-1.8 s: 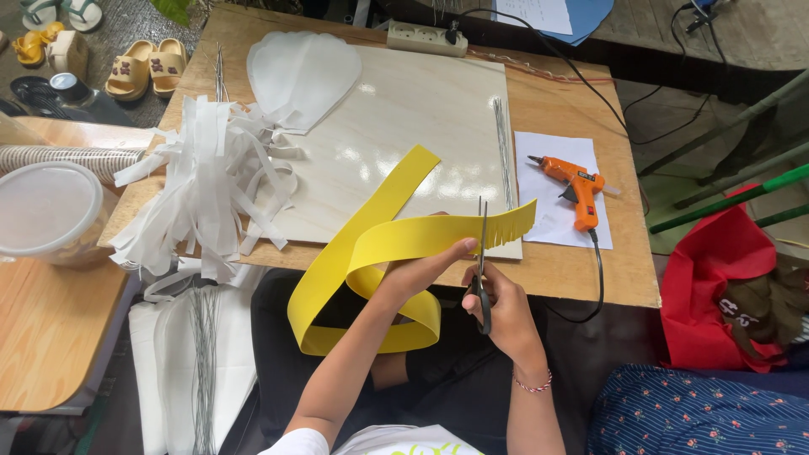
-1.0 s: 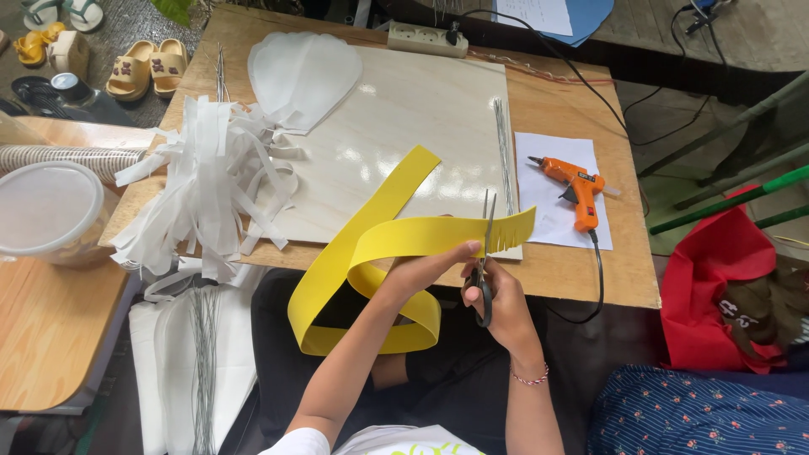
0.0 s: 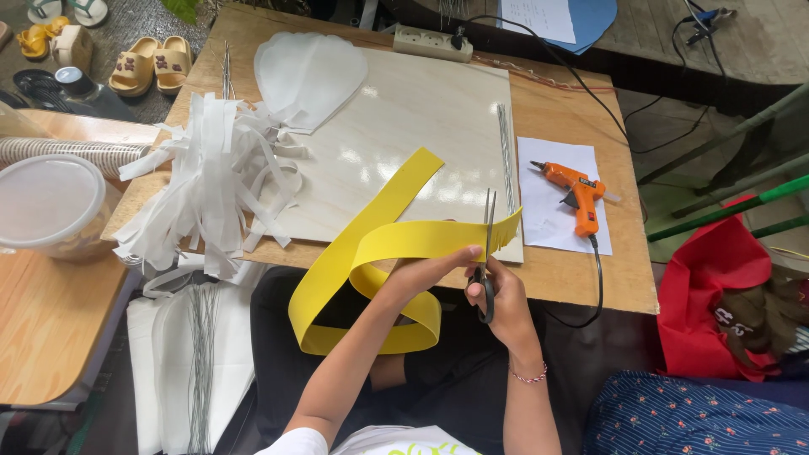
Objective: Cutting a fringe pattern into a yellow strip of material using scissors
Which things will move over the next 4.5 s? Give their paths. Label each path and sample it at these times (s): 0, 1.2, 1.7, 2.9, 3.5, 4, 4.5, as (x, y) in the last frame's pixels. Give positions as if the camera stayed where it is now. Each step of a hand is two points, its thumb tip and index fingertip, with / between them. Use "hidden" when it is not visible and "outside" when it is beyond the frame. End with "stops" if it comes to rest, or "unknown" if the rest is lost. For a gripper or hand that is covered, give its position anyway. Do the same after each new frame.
left hand: (482, 250)/(471, 249) (473, 243)/(463, 225) (470, 239)/(461, 225) (476, 241)/(467, 225) (479, 255)/(472, 236) (485, 256)/(480, 237) (477, 235)/(468, 239)
right hand: (467, 286)/(465, 275) (458, 300)/(464, 280) (459, 300)/(464, 283) (463, 291)/(466, 280) (466, 287)/(470, 276) (471, 286)/(473, 277) (467, 305)/(458, 276)

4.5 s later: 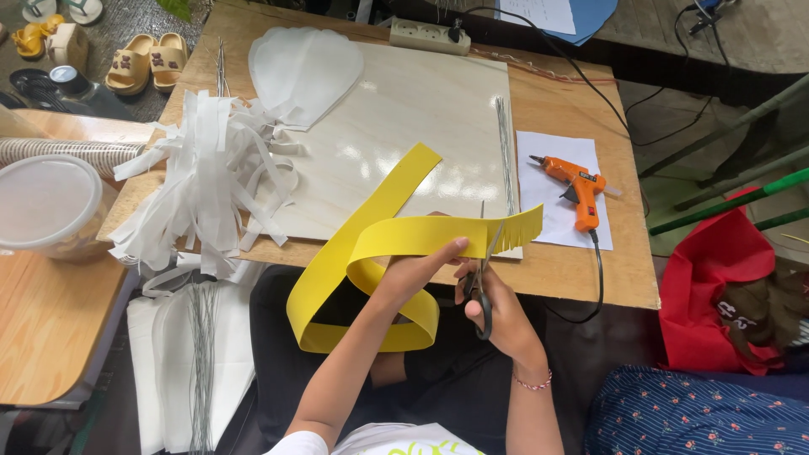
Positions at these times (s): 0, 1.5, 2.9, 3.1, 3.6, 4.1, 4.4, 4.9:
left hand: (474, 233)/(466, 237) (469, 238)/(455, 216) (471, 240)/(458, 219) (474, 241)/(460, 221) (470, 247)/(459, 227) (474, 258)/(465, 236) (472, 254)/(464, 233) (472, 237)/(461, 218)
right hand: (465, 303)/(456, 274) (462, 306)/(454, 283) (462, 294)/(461, 281) (462, 291)/(464, 282) (460, 291)/(462, 280) (464, 287)/(464, 276) (466, 286)/(466, 274) (457, 310)/(458, 285)

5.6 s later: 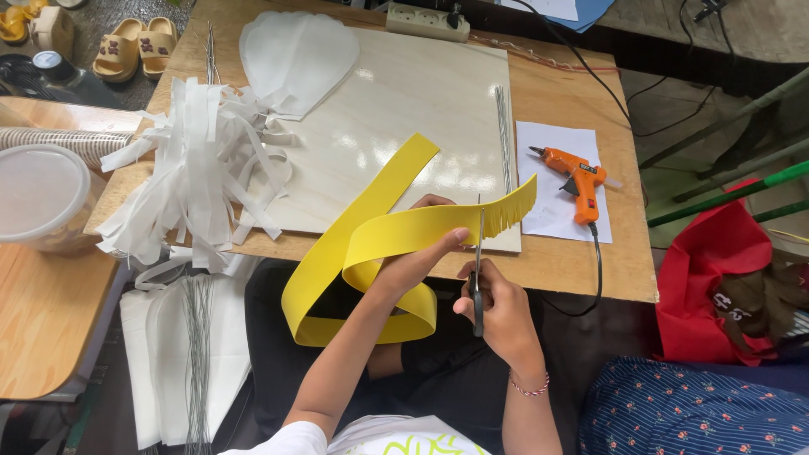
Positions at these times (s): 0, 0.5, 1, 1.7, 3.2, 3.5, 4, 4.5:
right hand: (447, 302)/(461, 278) (452, 299)/(463, 279) (456, 299)/(465, 281) (461, 291)/(467, 276) (450, 304)/(460, 280) stops

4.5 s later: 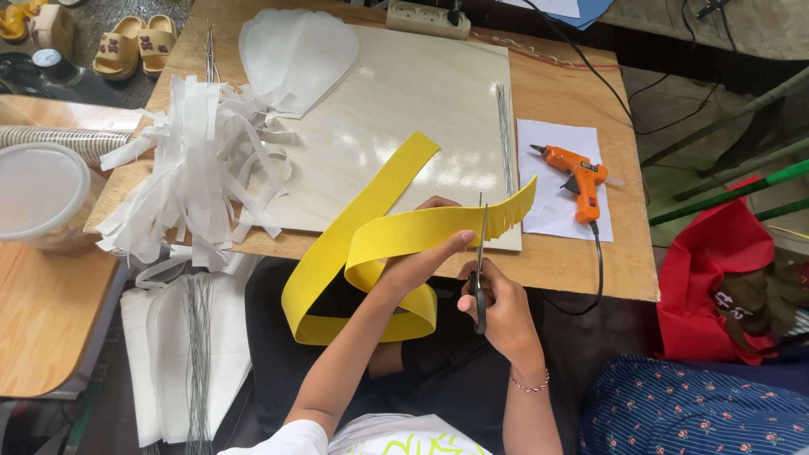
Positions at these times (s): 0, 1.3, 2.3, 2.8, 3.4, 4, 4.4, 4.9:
left hand: (473, 233)/(462, 213) (476, 238)/(466, 219) (477, 248)/(468, 230) (483, 252)/(475, 233) (474, 244)/(467, 224) (479, 246)/(473, 229) (480, 242)/(476, 240) (483, 233)/(479, 230)

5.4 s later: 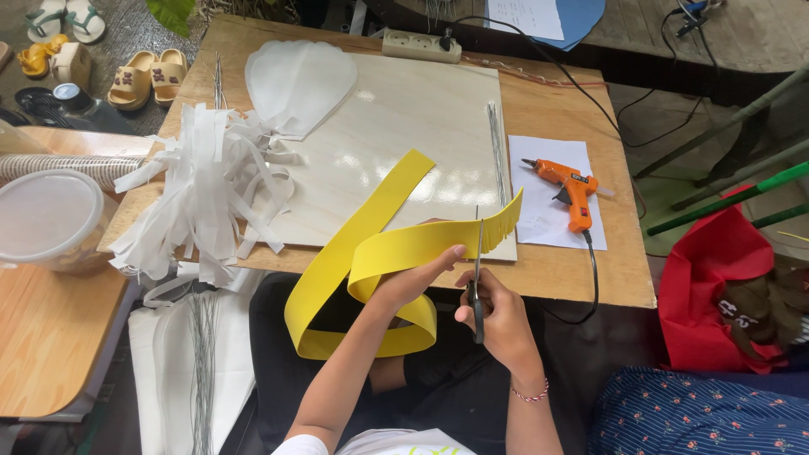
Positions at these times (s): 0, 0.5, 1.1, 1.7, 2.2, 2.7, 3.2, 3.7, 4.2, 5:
left hand: (471, 239)/(469, 239) (474, 238)/(472, 240) (472, 237)/(474, 237) (473, 239)/(473, 240) (472, 248)/(470, 214) (470, 252)/(471, 218) (471, 260)/(475, 222) (478, 257)/(480, 236) (483, 256)/(483, 244) (463, 245)/(457, 224)
right hand: (449, 308)/(459, 285) (447, 308)/(458, 283) (451, 310)/(456, 286) (450, 303)/(462, 288) (453, 304)/(462, 290) (458, 305)/(463, 288) (464, 300)/(468, 285) (464, 298)/(468, 285) (468, 298)/(469, 284) (454, 317)/(454, 291)

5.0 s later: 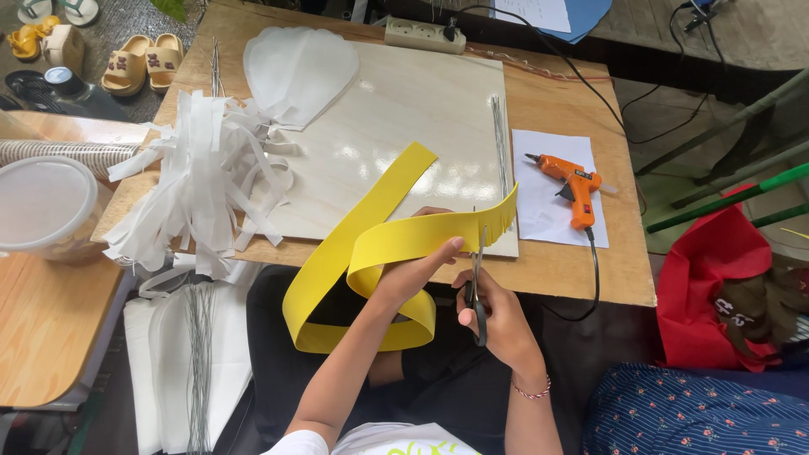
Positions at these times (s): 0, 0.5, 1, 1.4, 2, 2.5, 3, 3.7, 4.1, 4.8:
left hand: (465, 240)/(459, 218) (467, 243)/(460, 220) (470, 242)/(463, 222) (473, 244)/(468, 223) (473, 254)/(469, 232) (481, 260)/(478, 239) (476, 261)/(476, 240) (478, 264)/(475, 245) (472, 248)/(467, 227) (469, 247)/(466, 227)
right hand: (455, 313)/(454, 286) (454, 307)/(458, 286) (456, 305)/(462, 288) (460, 308)/(464, 291) (463, 297)/(461, 283) (464, 293)/(464, 283) (453, 300)/(472, 283) (473, 308)/(462, 294) (461, 323)/(453, 289) (453, 317)/(457, 286)

